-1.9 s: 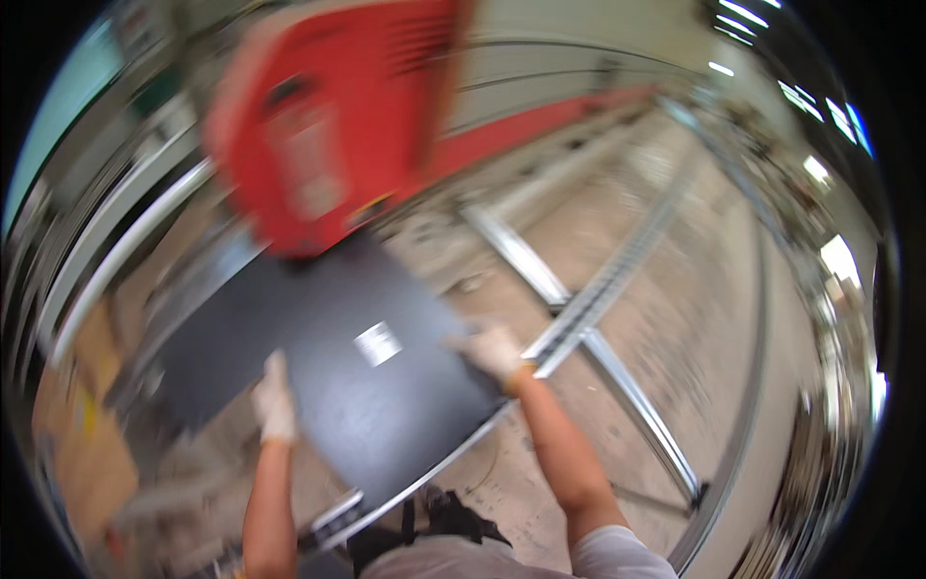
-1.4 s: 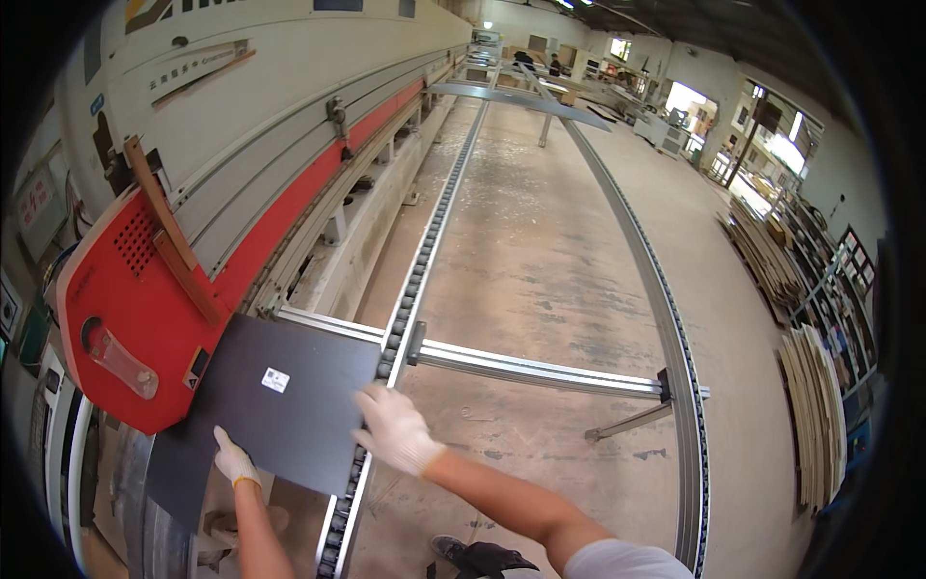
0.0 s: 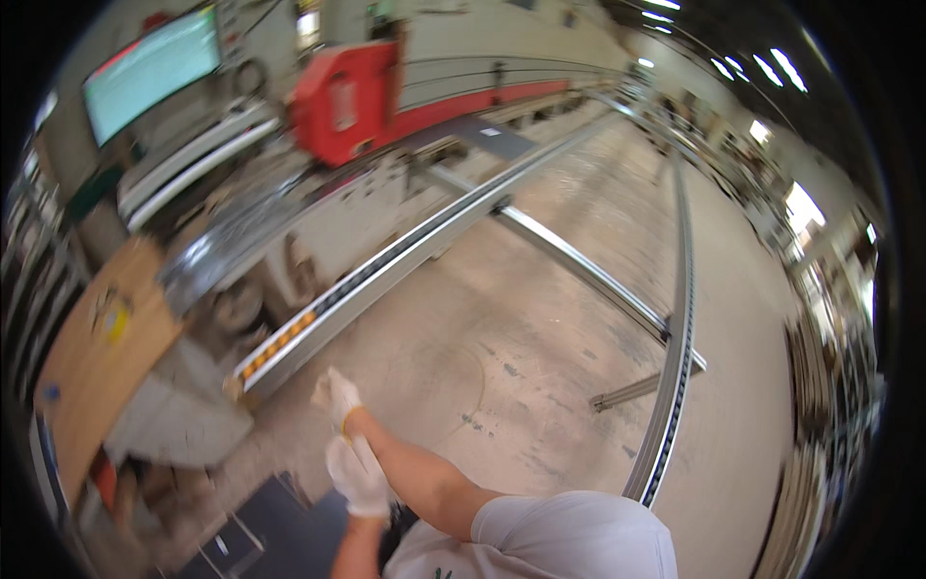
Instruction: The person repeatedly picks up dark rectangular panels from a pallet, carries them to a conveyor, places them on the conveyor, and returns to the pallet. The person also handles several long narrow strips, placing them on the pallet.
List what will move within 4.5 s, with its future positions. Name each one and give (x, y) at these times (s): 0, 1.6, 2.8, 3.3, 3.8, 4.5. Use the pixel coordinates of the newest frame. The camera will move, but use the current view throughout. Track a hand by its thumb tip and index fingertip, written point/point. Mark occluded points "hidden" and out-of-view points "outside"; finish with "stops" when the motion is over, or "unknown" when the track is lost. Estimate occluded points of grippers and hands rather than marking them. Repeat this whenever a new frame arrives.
small dark panel: hidden (219, 550) (247, 545) (260, 562) (278, 557) (232, 475)
left hand: (361, 441)/(360, 443) outside (280, 574)/(280, 578) outside (322, 577)/outside (215, 503)/(225, 495)
right hand: (328, 368)/(317, 378) (357, 552)/(365, 548) (283, 546)/(270, 518) (288, 561)/(304, 553) (323, 557)/(338, 549) (284, 506)/(288, 488)

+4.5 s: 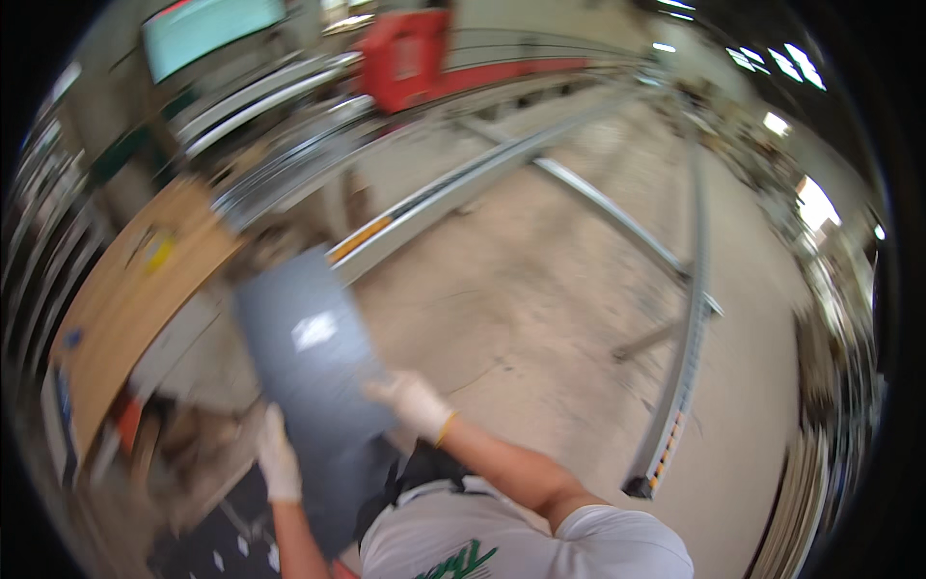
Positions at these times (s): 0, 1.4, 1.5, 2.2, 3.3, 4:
small dark panel: (315, 355) (391, 114) (393, 114) hidden hidden hidden
left hand: (274, 413)/(282, 410) (304, 323)/(300, 350) (306, 326)/(302, 354) (347, 435)/(354, 456) outside outside
right hand: (362, 400)/(362, 388) (383, 136)/(399, 151) (385, 136)/(401, 150) (369, 126)/(369, 126) (307, 558)/(301, 545) (312, 563)/(302, 548)

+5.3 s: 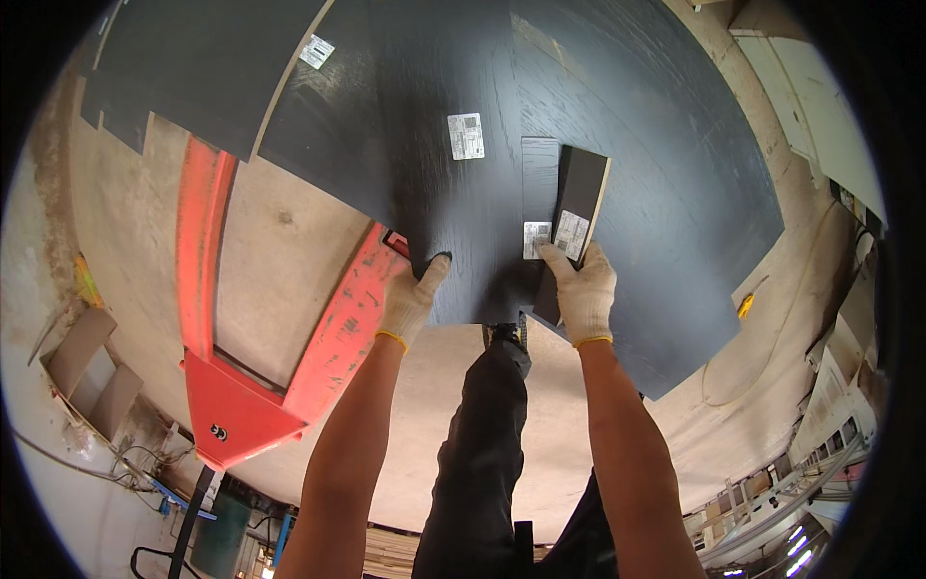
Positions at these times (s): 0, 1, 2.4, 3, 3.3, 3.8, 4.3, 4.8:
long dark panel: (454, 159) (580, 361) hidden hidden hidden hidden hidden hidden
pair of narrow dark strips: (560, 229) (633, 349) hidden hidden hidden hidden hidden hidden
left hand: (448, 257)/(430, 261) (535, 487)/(512, 446) unknown
right hand: (541, 250)/(564, 241) (615, 432)/(640, 370) unknown

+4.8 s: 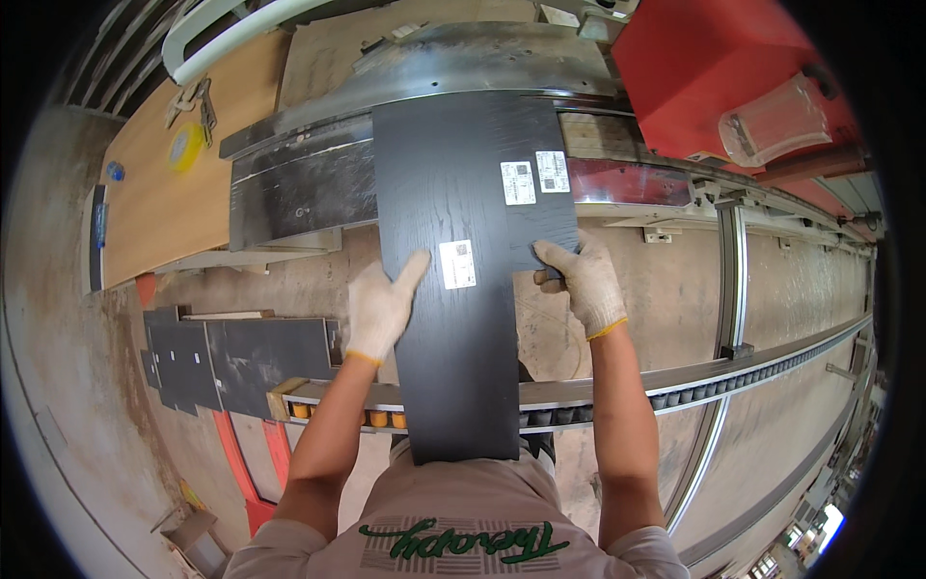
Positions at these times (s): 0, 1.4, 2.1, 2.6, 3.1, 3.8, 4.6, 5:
long dark panel: (449, 278) (509, 260) (561, 255) (601, 269) (710, 283) (755, 281) (814, 430) hidden
pair of narrow dark strips: (534, 185) (593, 182) (622, 179) (658, 182) (710, 182) (774, 205) (774, 205) hidden
left hand: (413, 253)/(397, 283) (480, 210)/(470, 241) (522, 205)/(499, 238) (574, 202)/(543, 225) (674, 196)/(631, 214) (738, 197)/(702, 205) (522, 475)/(518, 477) (456, 565)/(451, 557)
right hand: (541, 242)/(539, 241) (605, 213)/(598, 222) (637, 211)/(629, 215) (673, 211)/(664, 219) (729, 212)/(721, 220) (714, 389)/(731, 388) outside (586, 558)/(595, 560)

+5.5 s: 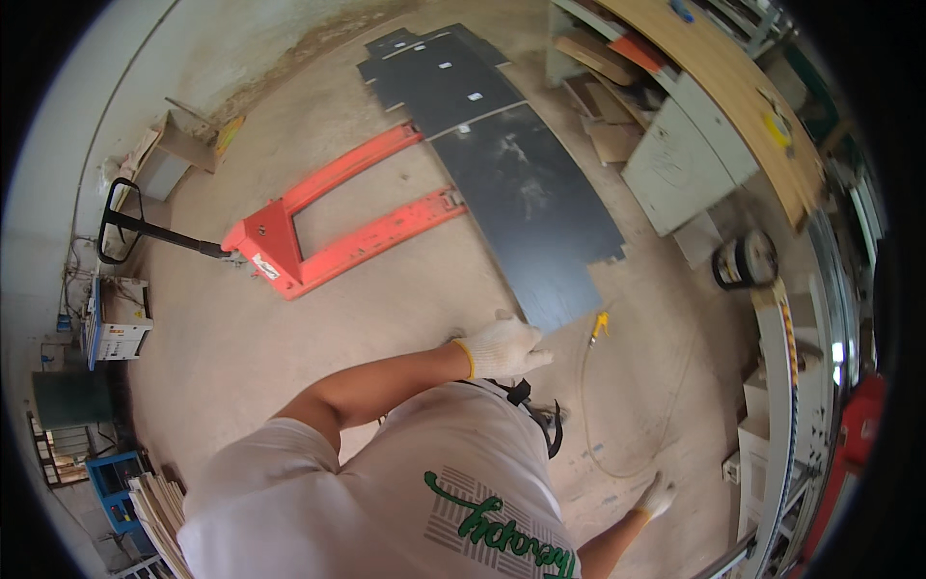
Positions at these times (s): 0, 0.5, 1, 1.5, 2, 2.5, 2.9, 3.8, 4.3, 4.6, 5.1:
large dark rectangular panel: (464, 101) (464, 101) (464, 101) (464, 101) (459, 94) (446, 80) (465, 93) (713, 372) (803, 377) (815, 382) (827, 401)
left hand: (547, 356)/(521, 348) (393, 230)/(376, 244) (362, 130)/(345, 147) (372, 118)/(360, 124) (355, 109)/(344, 110) (405, 92)/(396, 103) (388, 110)/(388, 114) (610, 273)/(612, 262) (749, 323)/(722, 324) (765, 365)/(740, 370) (771, 399)/(752, 396)
right hand: (658, 478)/(670, 488) (550, 371)/(554, 376) (503, 133)/(509, 143) (441, 146)/(438, 149) (436, 147)/(433, 151) (435, 121)/(437, 136) (412, 168)/(422, 185) (571, 423)/(576, 441) (744, 461)/(732, 459) (777, 456)/(769, 467) (797, 407)/(799, 410)

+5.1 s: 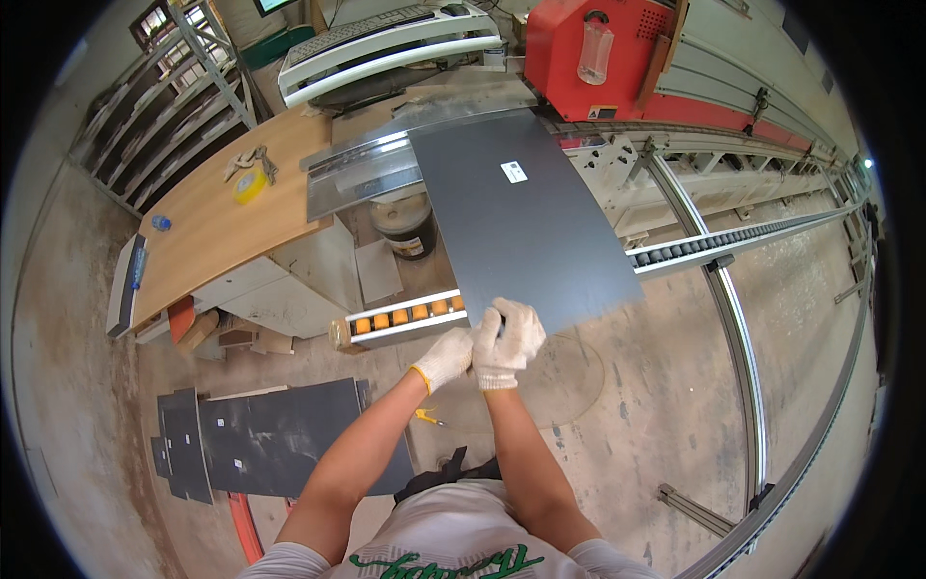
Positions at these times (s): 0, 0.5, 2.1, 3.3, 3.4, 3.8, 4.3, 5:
large dark rectangular panel: (518, 210) (567, 190) hidden hidden hidden hidden hidden hidden
yellow air blow gun: (425, 415) (425, 415) (425, 415) (316, 446) (297, 471) (248, 478) (221, 486) (191, 485)
left hand: (486, 334)/(479, 357) (439, 390)/(436, 422) (354, 562)/(368, 574) outside outside outside (232, 560)/(243, 573) (219, 512)/(223, 518)
right hand: (494, 311)/(498, 308) (585, 289)/(577, 289) (472, 443)/(476, 422) (311, 462)/(326, 462) (289, 473)/(305, 474) (242, 487)/(258, 492) (214, 491)/(228, 495) (192, 492)/(198, 492)

